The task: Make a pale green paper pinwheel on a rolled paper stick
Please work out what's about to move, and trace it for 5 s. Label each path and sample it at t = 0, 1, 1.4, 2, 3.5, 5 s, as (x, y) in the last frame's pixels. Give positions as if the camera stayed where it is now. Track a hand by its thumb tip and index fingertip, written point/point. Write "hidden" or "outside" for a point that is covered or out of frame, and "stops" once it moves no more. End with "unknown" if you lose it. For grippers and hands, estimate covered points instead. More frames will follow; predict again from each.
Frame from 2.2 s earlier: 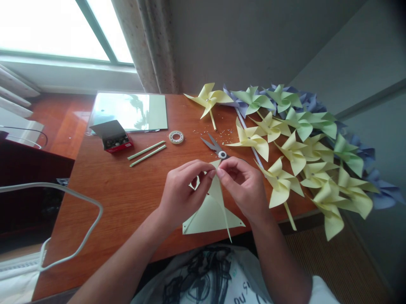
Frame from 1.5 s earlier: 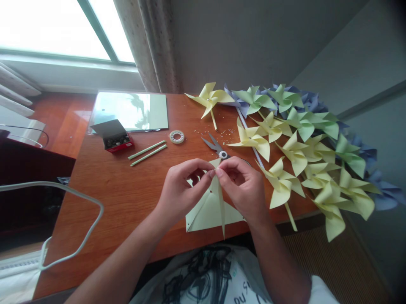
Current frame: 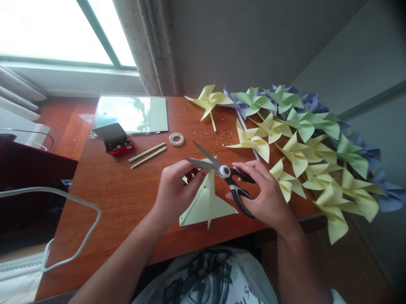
pale green pinwheel paper: (206, 193) (205, 192) (205, 192) (206, 192) (204, 191) (198, 196)
black and white handled scissors: (225, 171) (225, 174) (225, 174) (224, 174) (223, 174) (226, 155)

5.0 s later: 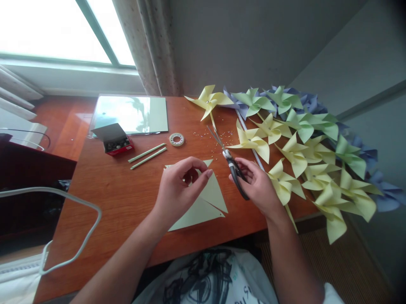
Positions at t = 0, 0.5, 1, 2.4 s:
pale green pinwheel paper: (199, 197) (205, 195) (206, 195) (212, 184)
black and white handled scissors: (226, 155) (220, 160) (210, 146) (210, 146)
left hand: (211, 173)/(207, 176) (213, 174)/(208, 175) (216, 177)/(212, 175) (194, 156)/(193, 154)
right hand: (230, 176)/(234, 160) (232, 174)/(230, 162) (219, 178)/(215, 176) (234, 166)/(234, 168)

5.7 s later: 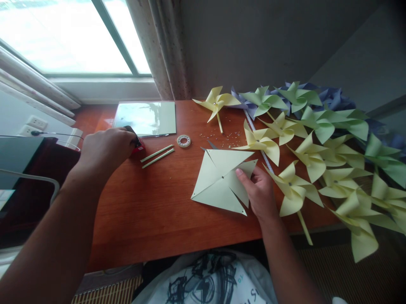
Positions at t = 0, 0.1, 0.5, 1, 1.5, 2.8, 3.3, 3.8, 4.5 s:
pale green pinwheel paper: (223, 177) (223, 177) (223, 178) (223, 178) (222, 178) (216, 184) (219, 185) (224, 185) (227, 178)
right hand: (237, 170)/(237, 170) (237, 170)/(236, 170) (237, 170)/(236, 171) (237, 170)/(236, 170) (237, 171)/(237, 171) (233, 173)/(234, 171) (235, 174)/(236, 171) (240, 171)/(240, 169) (246, 168)/(245, 166)

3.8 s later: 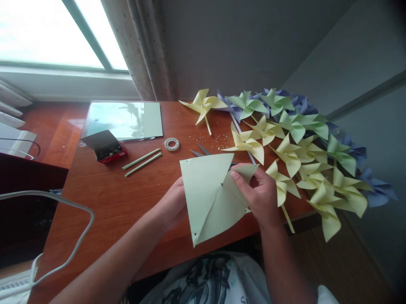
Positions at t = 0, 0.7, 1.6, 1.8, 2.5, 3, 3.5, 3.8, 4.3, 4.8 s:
pale green pinwheel paper: (218, 188) (221, 180) (213, 177) (210, 174) (204, 172) (204, 171) (210, 171) (211, 171) (211, 171) (208, 174)
small metal pin: hidden (224, 179) (216, 174) (212, 171) (207, 169) (208, 169) hidden hidden hidden (212, 172)
right hand: (233, 173)/(232, 171) (238, 170)/(237, 168) (245, 175)/(251, 162) (206, 203)/(201, 195) (192, 213)/(187, 198) (194, 206)/(189, 208) (217, 180)/(216, 185) (220, 180)/(219, 183) (222, 181)/(220, 184) (211, 203)/(203, 194)

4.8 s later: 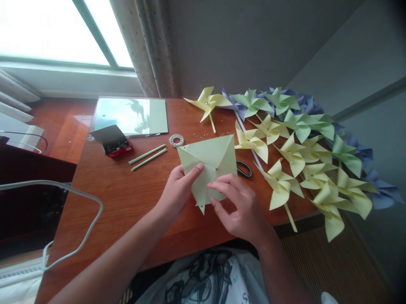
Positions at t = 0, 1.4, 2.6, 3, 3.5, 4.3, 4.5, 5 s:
left hand: (207, 164)/(209, 167) (212, 168)/(215, 175) (230, 195)/(226, 169) (221, 180)/(213, 168) (214, 174)/(209, 163) (216, 178)/(209, 172) stops
right hand: (215, 198)/(207, 189) (226, 176)/(224, 181) (228, 174)/(228, 180) (223, 177)/(223, 183) (234, 179)/(229, 175) (218, 191)/(222, 197) (220, 184)/(223, 191) (222, 183)/(225, 190)

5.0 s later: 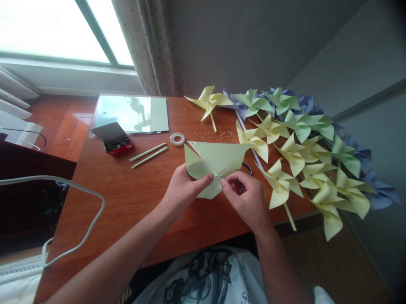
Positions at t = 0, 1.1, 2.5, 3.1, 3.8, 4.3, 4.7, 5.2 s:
pale green pinwheel paper: (214, 170) (214, 170) (208, 172) (209, 172) (208, 172) (211, 173) (212, 172) (214, 179)
left hand: (219, 176)/(212, 171) (219, 177)/(213, 171) (220, 179)/(215, 169) (219, 177)/(215, 171) (220, 177)/(214, 170) (217, 179)/(215, 174) (212, 182)/(215, 182) (212, 182)/(213, 179)
right hand: (223, 181)/(226, 189) (225, 181)/(228, 187) (228, 178)/(215, 176) (228, 177)/(215, 177) (232, 184)/(216, 175) (225, 170)/(219, 156) (219, 160)/(215, 145) (220, 162)/(213, 164)

